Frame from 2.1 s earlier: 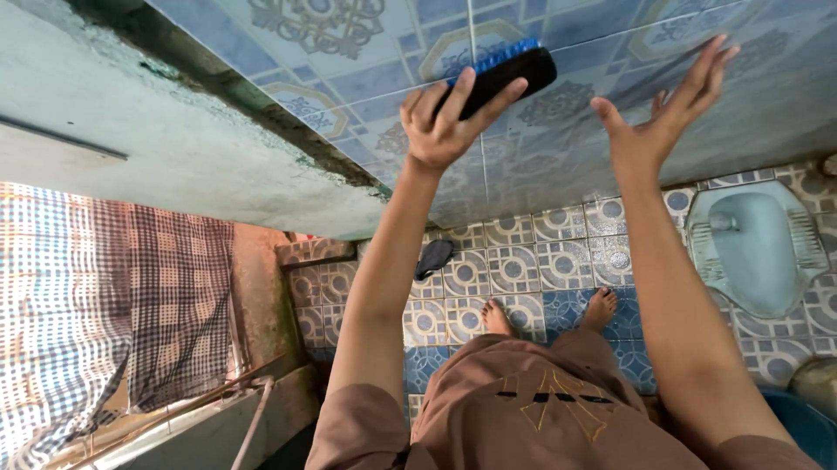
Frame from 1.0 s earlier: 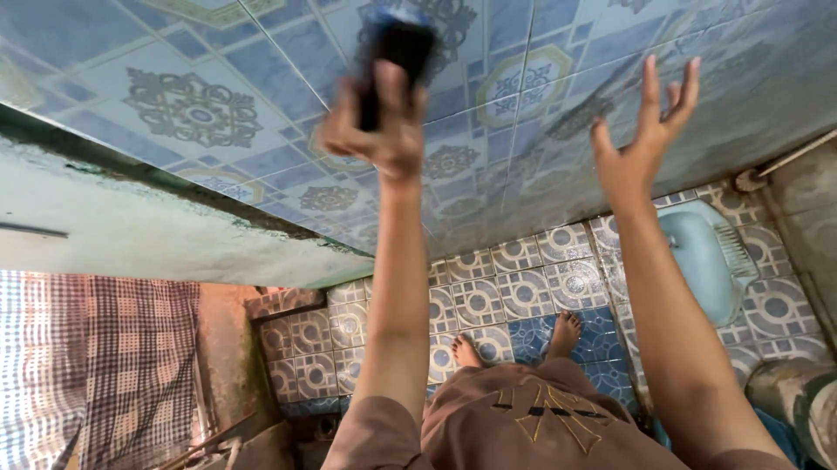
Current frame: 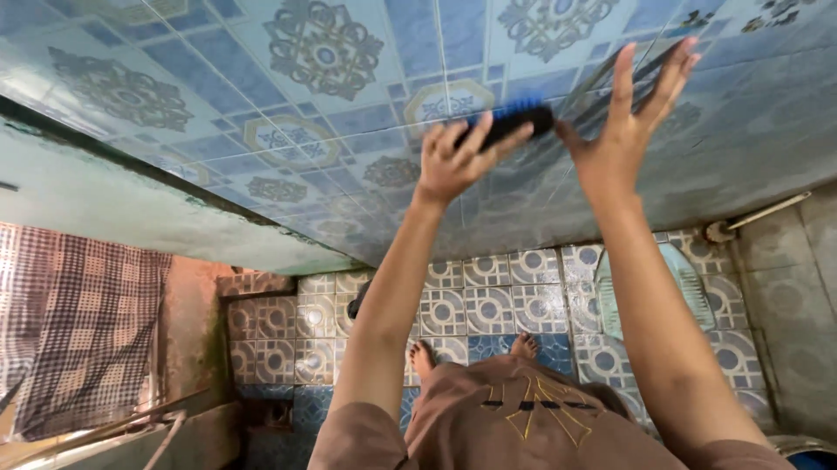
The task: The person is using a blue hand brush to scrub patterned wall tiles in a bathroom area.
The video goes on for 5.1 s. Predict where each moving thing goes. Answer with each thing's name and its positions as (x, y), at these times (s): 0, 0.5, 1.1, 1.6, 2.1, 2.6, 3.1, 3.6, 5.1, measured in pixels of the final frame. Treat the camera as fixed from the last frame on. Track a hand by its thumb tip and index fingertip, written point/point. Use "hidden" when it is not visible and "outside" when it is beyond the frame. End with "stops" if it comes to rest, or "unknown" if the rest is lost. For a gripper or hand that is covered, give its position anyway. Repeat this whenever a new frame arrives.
black scrub brush with blue bristles: (504, 125) (531, 41) (572, 44) (601, 0) (556, 130) (548, 161) (572, 149) (687, 23) outside
left hand: (501, 110)/(521, 121) (501, 44)/(542, 56) (547, 44)/(587, 59) outside/(631, 5) (546, 130)/(582, 141) (534, 159)/(575, 166) (551, 143)/(604, 155) (651, 34)/(717, 39) outside
right hand: (550, 95)/(633, 52) (605, 75)/(724, 38) (604, 92)/(725, 32) (601, 97)/(723, 32) (657, 79)/(714, 43) (654, 87)/(715, 44) (654, 81)/(720, 48) (672, 104)/(728, 49) (600, 76)/(718, 12)

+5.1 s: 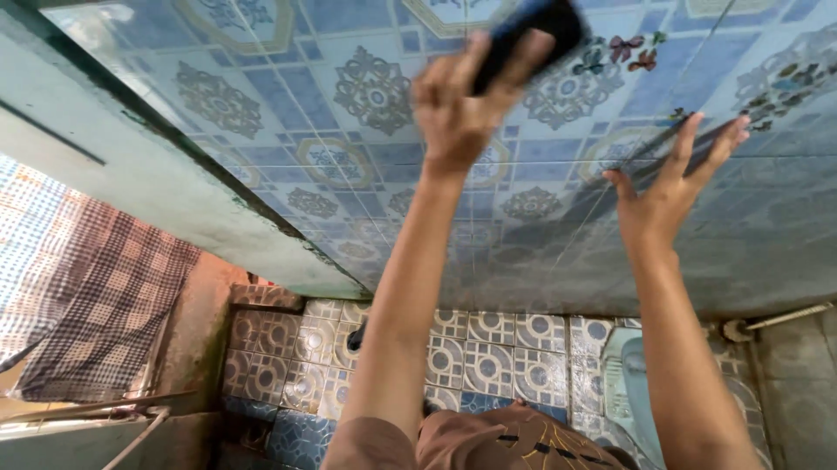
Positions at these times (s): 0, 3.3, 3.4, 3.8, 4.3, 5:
black scrub brush with blue bristles: (526, 42) (262, 83) (245, 78) (381, 181) (433, 150) (415, 165)
left hand: (521, 55)/(531, 53) (291, 108)/(262, 84) (279, 101)/(247, 73) (378, 186)/(394, 182) (403, 184)/(397, 142) (383, 180)/(314, 130)
right hand: (605, 157)/(699, 118) (526, 136)/(567, 118) unknown

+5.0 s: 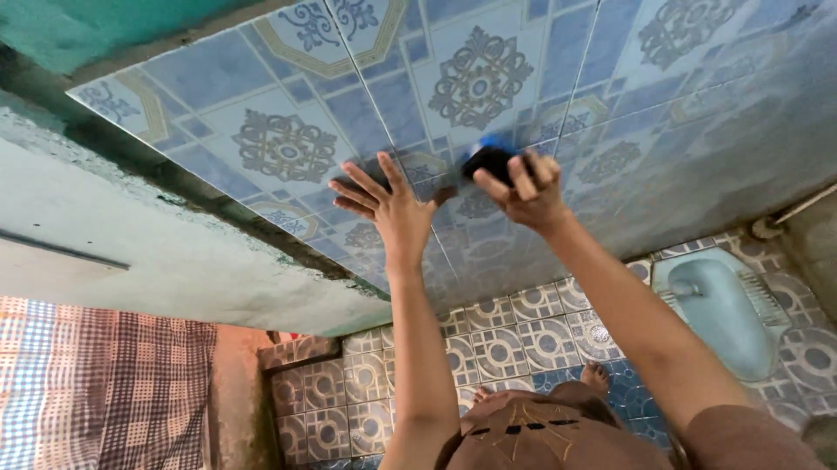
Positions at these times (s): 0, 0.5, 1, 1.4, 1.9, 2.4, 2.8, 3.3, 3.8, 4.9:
black scrub brush with blue bristles: (497, 162) (559, 55) outside outside outside outside outside outside outside outside
left hand: (445, 191)/(379, 158) (463, 181)/(379, 155) (508, 90)/(463, 53) (599, 33)/outside (605, 25)/outside (597, 29)/outside (594, 28)/outside (603, 27)/outside (566, 47)/outside (448, 114)/(442, 79)
right hand: (500, 171)/(498, 160) (540, 86)/(573, 63) outside outside outside outside outside outside outside outside

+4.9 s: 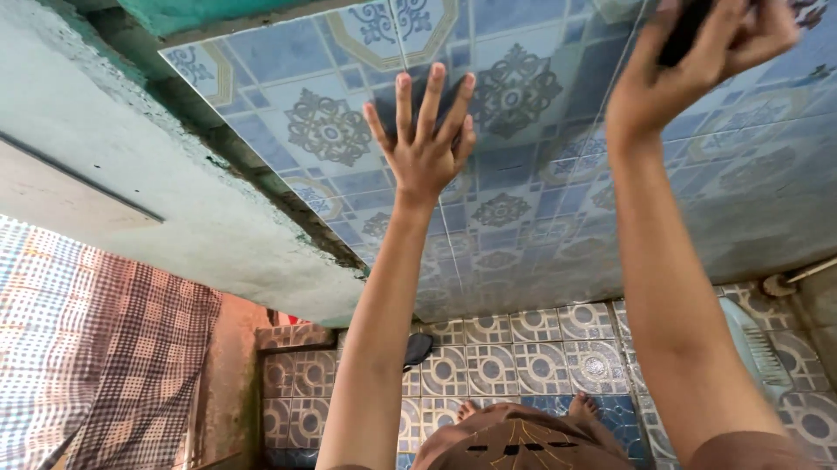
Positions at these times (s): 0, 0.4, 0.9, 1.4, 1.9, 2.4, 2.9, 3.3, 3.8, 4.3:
black scrub brush with blue bristles: (693, 26) (621, 51) (527, 85) (487, 152) (476, 193) (454, 162) (477, 160) (495, 159) (481, 224) (467, 231)
left hand: (471, 115)/(470, 81) (441, 135)/(443, 102) (427, 140)/(432, 111) (414, 147)/(396, 114) (402, 161)/(395, 124) (398, 168)/(395, 139) (398, 169)/(397, 140) (399, 175)/(397, 146) (409, 189)/(405, 162) (412, 204)/(417, 181)
right hand: (669, 15)/outside (589, 53)/(631, 47) (505, 96)/(500, 97) (489, 145)/(454, 172) (483, 198)/(456, 207) (445, 161)/(424, 179) unknown

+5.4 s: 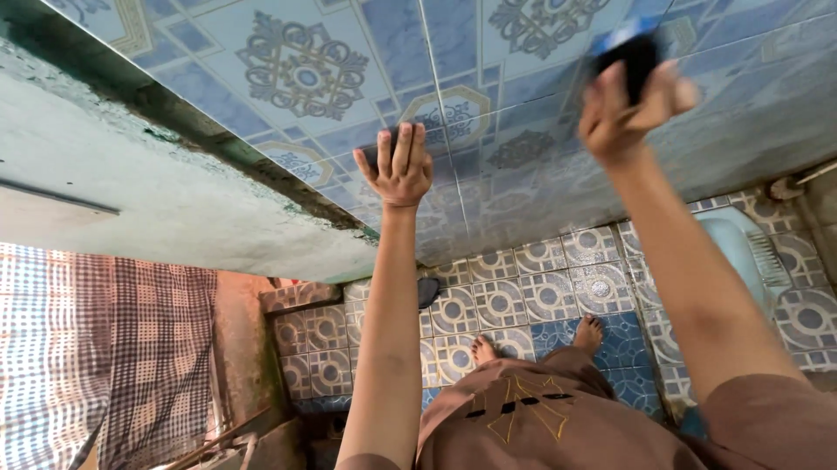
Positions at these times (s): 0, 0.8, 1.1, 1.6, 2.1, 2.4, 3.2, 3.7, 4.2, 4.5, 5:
black scrub brush with blue bristles: (630, 60) (598, 140) (660, 107) (646, 148) (661, 130) (746, 79) outside (827, 60) (759, 116) outside outside
left hand: (420, 151)/(422, 127) (443, 146)/(420, 130) (464, 136)/(435, 126) (527, 108)/(492, 96) (594, 89)/(559, 78) (616, 82)/(574, 65) (610, 82)/(571, 65) (604, 86)/(568, 69) (595, 88)/(560, 73) stops
right hand: (591, 102)/(607, 79) (589, 156)/(570, 156) (661, 121)/(626, 132) (643, 161)/(613, 174) (665, 141)/(639, 144) (725, 101)/(698, 114) (808, 39)/(780, 33) (811, 78)/(769, 98) (756, 130)/(721, 143) outside outside/(810, 97)

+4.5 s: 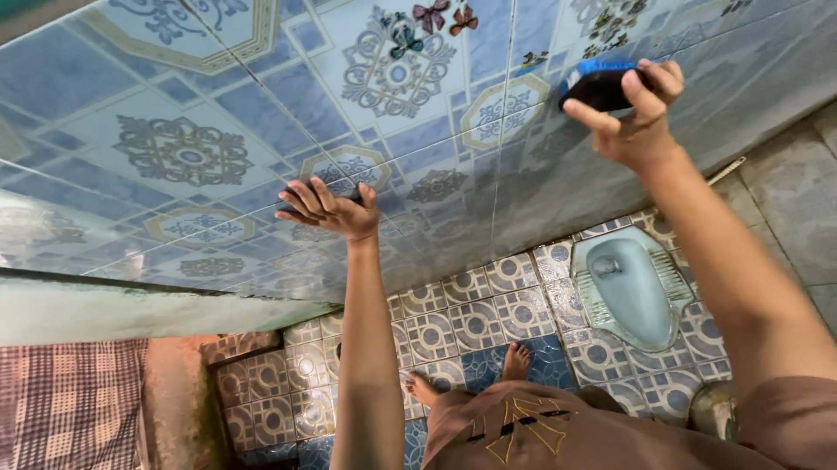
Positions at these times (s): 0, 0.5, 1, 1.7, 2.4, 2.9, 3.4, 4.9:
black scrub brush with blue bristles: (605, 85) (606, 135) (618, 145) (631, 38) (506, 81) outside outside (402, 19)
left hand: (364, 181)/(313, 176) (361, 185)/(312, 179) (364, 182)/(319, 178) (361, 184)/(319, 178) (369, 165)/(326, 154) (370, 162)/(331, 153) (371, 163)/(333, 153) (374, 159)/(338, 151)
right hand: (587, 114)/(556, 123) (598, 141)/(569, 167) (643, 134)/(670, 138) (597, 72)/(636, 42) (519, 74)/(512, 105) outside outside (430, 65)/(405, 14)

